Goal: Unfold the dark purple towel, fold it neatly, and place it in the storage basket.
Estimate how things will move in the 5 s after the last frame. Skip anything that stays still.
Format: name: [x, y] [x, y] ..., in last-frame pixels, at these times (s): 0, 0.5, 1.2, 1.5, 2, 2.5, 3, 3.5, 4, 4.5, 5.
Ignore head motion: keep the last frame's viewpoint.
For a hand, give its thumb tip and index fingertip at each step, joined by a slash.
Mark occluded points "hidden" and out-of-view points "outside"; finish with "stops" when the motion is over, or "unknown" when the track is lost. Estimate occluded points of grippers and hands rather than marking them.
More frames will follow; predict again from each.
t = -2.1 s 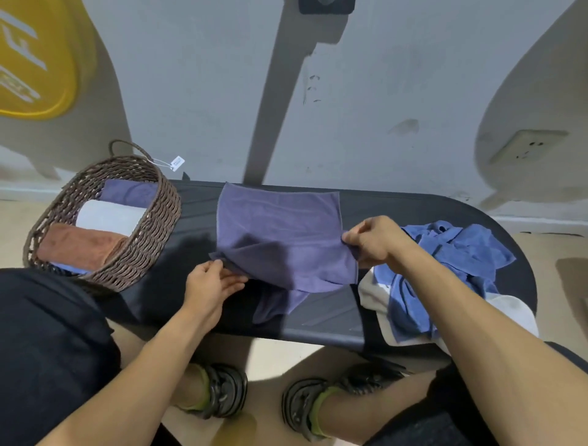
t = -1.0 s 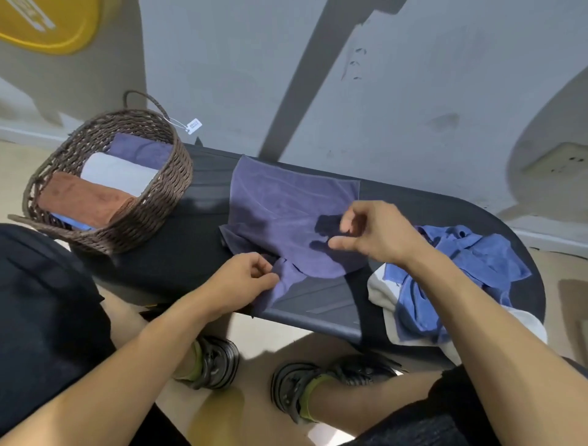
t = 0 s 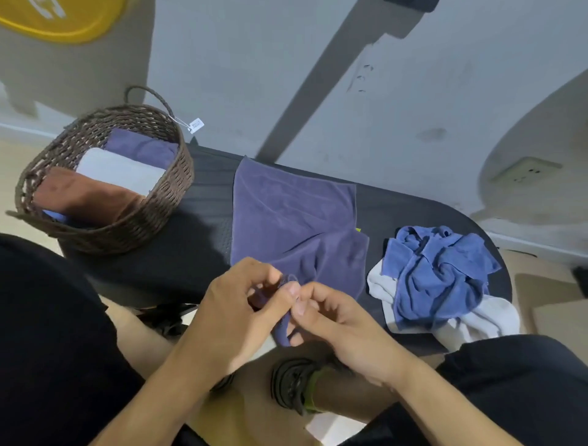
dark purple towel: [294, 239] [289, 249] [303, 251] [296, 248] [283, 236] [289, 234] [288, 235] [281, 247] [274, 250] [270, 246] [264, 248]
left hand: [292, 286]/[284, 294] [264, 254]/[270, 269] [287, 222]/[265, 242] [287, 210]/[265, 231] [240, 173]/[238, 190] [241, 263]/[218, 259] [217, 284]/[213, 257] [219, 292]/[202, 289] [222, 283]/[207, 292] [216, 282]/[205, 289] [200, 276]/[181, 277]
right hand: [293, 300]/[287, 310] [289, 298]/[292, 309] [284, 295]/[289, 299] [286, 297]/[299, 277] [322, 273]/[321, 279] [318, 267]/[326, 250] [327, 295]/[336, 296] [321, 256]/[325, 255] [267, 201]/[274, 203] [259, 177]/[263, 179] [253, 173]/[263, 180]

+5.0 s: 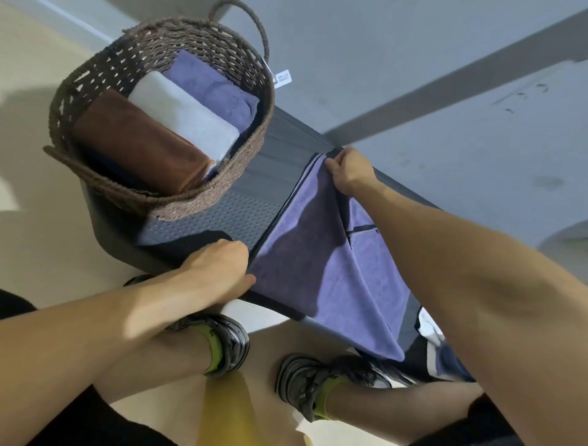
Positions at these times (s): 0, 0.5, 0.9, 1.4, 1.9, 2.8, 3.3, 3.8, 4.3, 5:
dark purple towel: [331, 259] [331, 251] [326, 246] [314, 244] [335, 237] [341, 245] [336, 239] [330, 237] [330, 237] [339, 236]
left hand: [255, 274]/[237, 274] [261, 274]/[245, 280] [247, 264]/[235, 275] [229, 268]/[218, 265] [283, 258]/[295, 222] [340, 172]/[345, 165] [324, 160]/[322, 156] [299, 141]/[301, 140] [298, 138]/[299, 138] [309, 141]/[305, 137]
right hand: [328, 160]/[334, 170] [314, 153]/[317, 150] [313, 141]/[317, 150] [295, 131]/[314, 141] [371, 238]/[380, 224] [398, 237]/[398, 248] [415, 209]/[415, 220] [415, 199]/[410, 207] [402, 198]/[405, 192] [419, 201]/[422, 195]

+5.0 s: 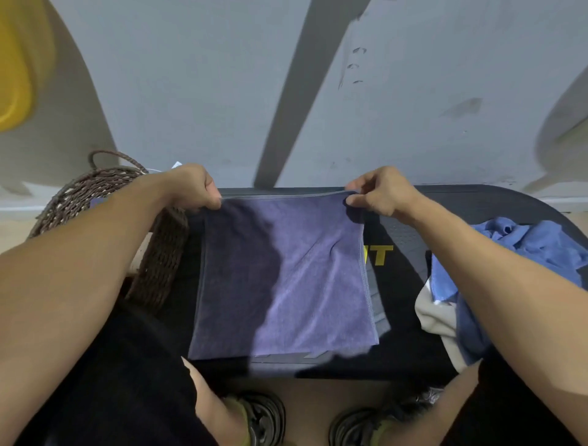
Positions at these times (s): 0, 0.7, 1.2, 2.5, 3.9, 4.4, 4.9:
dark purple towel: [283, 274] [283, 273] [282, 272] [287, 274] [275, 288] [276, 275] [284, 304]
left hand: [216, 206]/[211, 206] [212, 195]/[215, 198] [218, 202]/[208, 201] [283, 252]/[279, 208] [251, 337]/[243, 324] [265, 339]/[260, 322] [257, 347]/[229, 354]
right hand: [347, 199]/[351, 190] [356, 197]/[354, 190] [347, 190]/[357, 186] [378, 341]/[390, 344] [326, 362]/[331, 336] [335, 308]/[344, 311] [336, 383]/[356, 356]

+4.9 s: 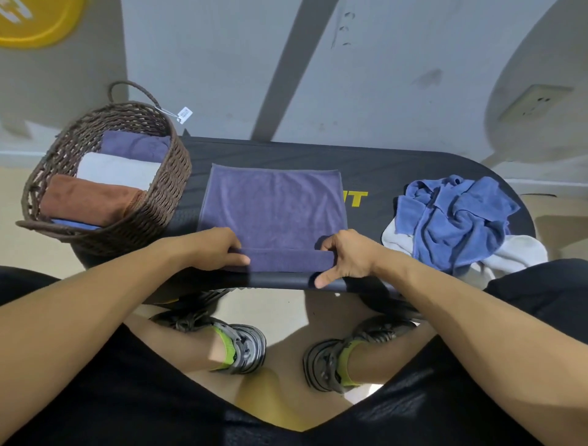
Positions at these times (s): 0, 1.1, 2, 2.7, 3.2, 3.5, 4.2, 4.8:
dark purple towel: [276, 219] [280, 238] [280, 226] [280, 229] [281, 229] [283, 237] stops
left hand: [249, 260]/[225, 263] [215, 235]/[212, 242] [206, 195]/[207, 203] [210, 198]/[208, 206] [213, 246]/[198, 259] [209, 247]/[189, 267] [218, 204]/[210, 200] [285, 254]/[283, 221]
right hand: [314, 284]/[332, 267] [341, 239]/[346, 244] [355, 210]/[355, 216] [352, 209]/[353, 216] [345, 252]/[355, 250] [359, 265]/[368, 265] [347, 222]/[364, 239] [334, 244]/[351, 243]

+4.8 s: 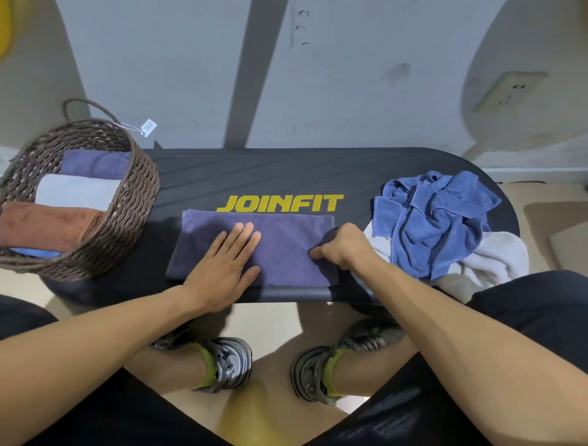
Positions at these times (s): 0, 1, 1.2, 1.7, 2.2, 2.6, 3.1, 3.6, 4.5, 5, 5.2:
dark purple towel: [257, 248] [256, 248] [263, 245] [282, 245] [253, 255] [237, 257] [241, 256] [241, 256] [252, 232] [286, 267] [295, 264]
left hand: [256, 267]/[255, 232] [277, 249]/[273, 217] [284, 250]/[273, 219] [293, 245]/[277, 219] [218, 203]/[253, 213] [219, 234]/[217, 239] [213, 230]/[209, 240] [192, 224]/[183, 233] [247, 235]/[236, 190] [271, 240]/[282, 220] [270, 230]/[277, 241]
right hand: [308, 253]/[327, 250] [321, 227]/[331, 239] [337, 214]/[339, 219] [328, 208]/[337, 218] [256, 225]/[268, 178] [252, 236]/[247, 222] [256, 267]/[255, 228] [255, 269]/[256, 230] [265, 238]/[293, 179] [293, 256]/[297, 251] [297, 229]/[297, 239]

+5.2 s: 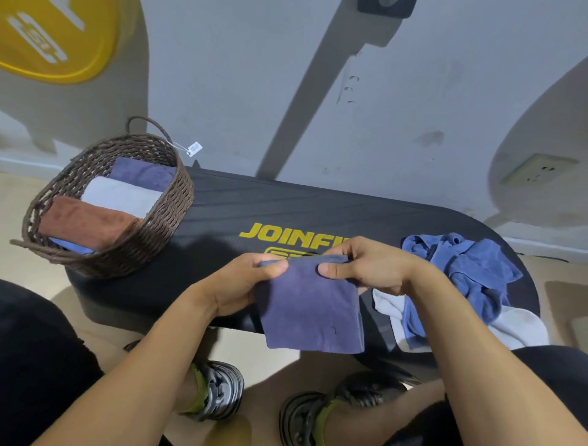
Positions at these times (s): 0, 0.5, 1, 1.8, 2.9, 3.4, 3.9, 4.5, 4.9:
dark purple towel: [310, 303] [317, 296] [315, 289] [310, 276] [308, 281] [309, 283] [311, 275] [251, 234] [134, 166]
left hand: [292, 266]/[296, 277] [290, 280]/[280, 263] [280, 285]/[300, 273] [301, 287]/[295, 286] [282, 263]/[268, 279] [283, 267]/[265, 297] [301, 243]/[296, 256] [256, 209]/[263, 196] [116, 139]/[123, 135]
right hand: [318, 270]/[315, 279] [345, 260]/[339, 262] [319, 259]/[320, 255] [324, 299]/[326, 288] [334, 260]/[345, 273] [332, 257]/[346, 274] [345, 260]/[349, 269] [248, 235]/[259, 212] [153, 150]/[167, 154]

